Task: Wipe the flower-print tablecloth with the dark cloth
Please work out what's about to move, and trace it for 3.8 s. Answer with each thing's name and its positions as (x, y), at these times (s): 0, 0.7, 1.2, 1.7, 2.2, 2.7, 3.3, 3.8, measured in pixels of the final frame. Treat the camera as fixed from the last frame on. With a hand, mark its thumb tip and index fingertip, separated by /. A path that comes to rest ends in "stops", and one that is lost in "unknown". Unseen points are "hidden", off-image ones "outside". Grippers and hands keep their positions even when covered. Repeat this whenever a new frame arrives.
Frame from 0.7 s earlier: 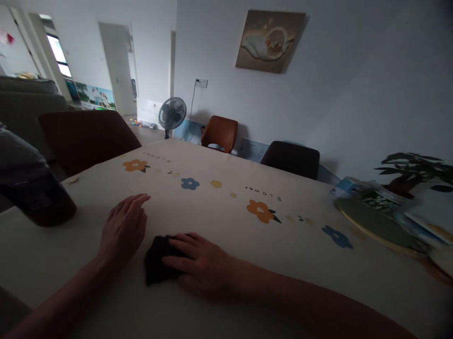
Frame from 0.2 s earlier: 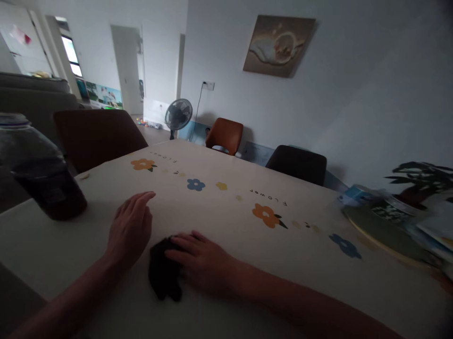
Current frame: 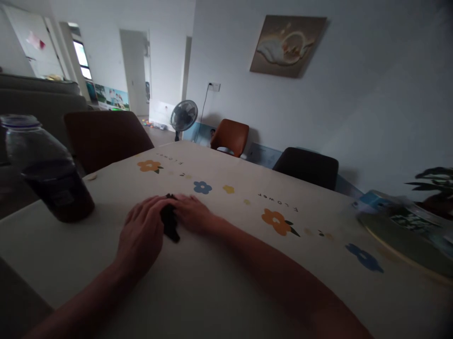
dark cloth: (169, 218) (135, 176) (135, 262) outside outside (99, 309) outside hidden
left hand: (158, 216)/(168, 202) (159, 217)/(175, 200) (118, 202)/(126, 184) (128, 208)/(138, 189) (129, 208)/(140, 190) (117, 205)/(121, 187) (126, 205)/(129, 188) (139, 207)/(140, 191)
right hand: (174, 211)/(167, 200) (134, 181)/(134, 174) (134, 274)/(122, 256) outside outside outside/(91, 310) outside unknown

